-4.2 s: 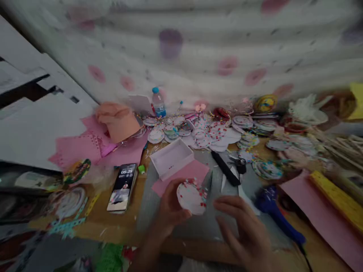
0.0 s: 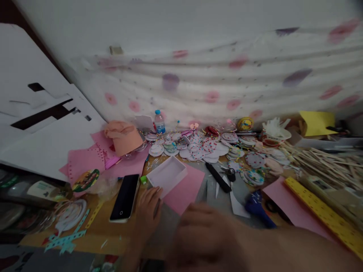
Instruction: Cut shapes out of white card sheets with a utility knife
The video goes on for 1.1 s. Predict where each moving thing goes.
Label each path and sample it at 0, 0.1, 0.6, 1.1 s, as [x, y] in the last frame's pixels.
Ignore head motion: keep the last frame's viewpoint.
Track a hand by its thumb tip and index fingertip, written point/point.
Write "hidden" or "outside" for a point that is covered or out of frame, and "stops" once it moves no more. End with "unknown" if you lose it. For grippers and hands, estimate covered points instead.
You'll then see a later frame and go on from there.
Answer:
left hand: [159, 202]/[162, 190] [154, 213]/[158, 199] [137, 233]/[145, 218] [162, 196]/[161, 188]

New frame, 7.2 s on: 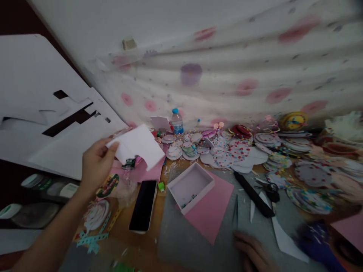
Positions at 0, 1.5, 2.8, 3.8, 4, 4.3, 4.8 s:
white card sheet with cut-out notch: [138, 145] [235, 246] [195, 216] [199, 230] [204, 244] [181, 236] [211, 208]
black utility knife: [253, 193] [253, 193] [261, 199] [243, 256] [237, 268] [237, 252] [239, 257]
left hand: [117, 143]/[118, 141] [190, 207]/[190, 200] [191, 217]/[192, 211] [196, 235]/[198, 225] [197, 254]/[201, 242] [185, 224]/[191, 203] [198, 215]/[200, 203]

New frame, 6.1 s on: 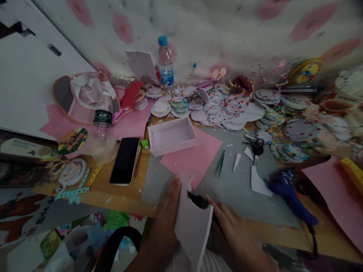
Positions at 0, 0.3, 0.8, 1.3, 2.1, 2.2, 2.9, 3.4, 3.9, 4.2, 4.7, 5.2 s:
white card sheet with cut-out notch: [193, 225] [192, 228] [183, 218] [173, 202] [155, 220] [179, 222] [190, 201] [185, 201] [175, 182] [180, 187] stops
black utility knife: [201, 202] [202, 203] [210, 208] [209, 199] [228, 188] [220, 187] [219, 179] [216, 171] [219, 193] [211, 212] [201, 216] [199, 209]
left hand: [180, 213]/[178, 185] [185, 222]/[181, 188] [178, 223]/[185, 201] [179, 211]/[183, 202] [162, 210]/[168, 185] [164, 203]/[173, 181] [171, 192]/[175, 169] [173, 175]/[171, 168] [165, 183]/[162, 179] [167, 200]/[176, 191] [163, 211]/[181, 190] [164, 211]/[182, 188]
right hand: [217, 220]/[206, 198] [221, 218]/[208, 198] [228, 216]/[211, 200] [231, 211]/[214, 192] [221, 197]/[218, 188] [216, 195]/[211, 189] [208, 196]/[209, 180] [212, 188]/[209, 176] [216, 209]/[213, 192] [210, 225]/[205, 205] [208, 226]/[198, 209] [199, 217]/[194, 215]

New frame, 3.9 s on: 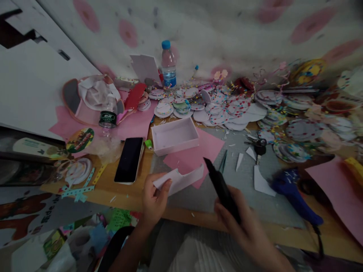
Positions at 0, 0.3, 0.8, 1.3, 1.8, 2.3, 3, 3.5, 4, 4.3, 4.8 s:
white card sheet with cut-out notch: [179, 180] [184, 185] [184, 185] [184, 185] [184, 185] [186, 182] [188, 225] [207, 202] [225, 190] [223, 188] [188, 192]
black utility knife: [222, 191] [214, 210] [205, 214] [203, 207] [199, 199] [201, 195] [236, 206] [243, 192] [251, 167] [245, 163] [238, 167]
left hand: [169, 181]/[166, 177] [171, 198]/[180, 188] [167, 208]/[185, 187] [169, 208]/[186, 185] [169, 206]/[186, 185] [174, 200]/[185, 187] [174, 205]/[174, 193] [198, 182]/[194, 182] [219, 173]/[214, 178] [215, 171]/[209, 179] [179, 174]/[177, 176]
right hand: [219, 206]/[217, 190] [213, 222]/[208, 203] [211, 224]/[201, 207] [203, 214]/[197, 213] [200, 205]/[198, 207] [203, 200]/[201, 210] [224, 205]/[219, 196] [229, 193]/[226, 187] [231, 179]/[239, 175] [226, 174]/[236, 171] unknown

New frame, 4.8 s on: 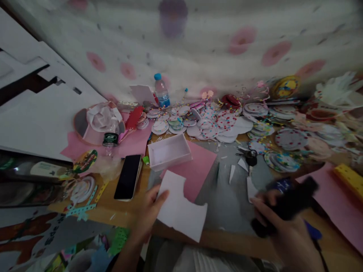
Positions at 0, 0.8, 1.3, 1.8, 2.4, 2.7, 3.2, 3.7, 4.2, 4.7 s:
white card sheet with cut-out notch: [180, 208] [163, 208] [180, 174] [184, 183] [180, 176] [180, 176] [185, 179] [158, 188] [168, 197] [179, 191]
black utility knife: [225, 181] [214, 189] [210, 200] [201, 209] [194, 206] [194, 206] [193, 205] [223, 204] [235, 202] [290, 233]
left hand: [170, 190]/[171, 192] [155, 194]/[157, 192] [176, 179]/[183, 174] [172, 193]/[180, 190] [172, 183]/[176, 179] [171, 183]/[176, 177] [172, 188]/[179, 186] [153, 180]/[152, 172] [162, 187]/[162, 178] [172, 179]/[171, 173]

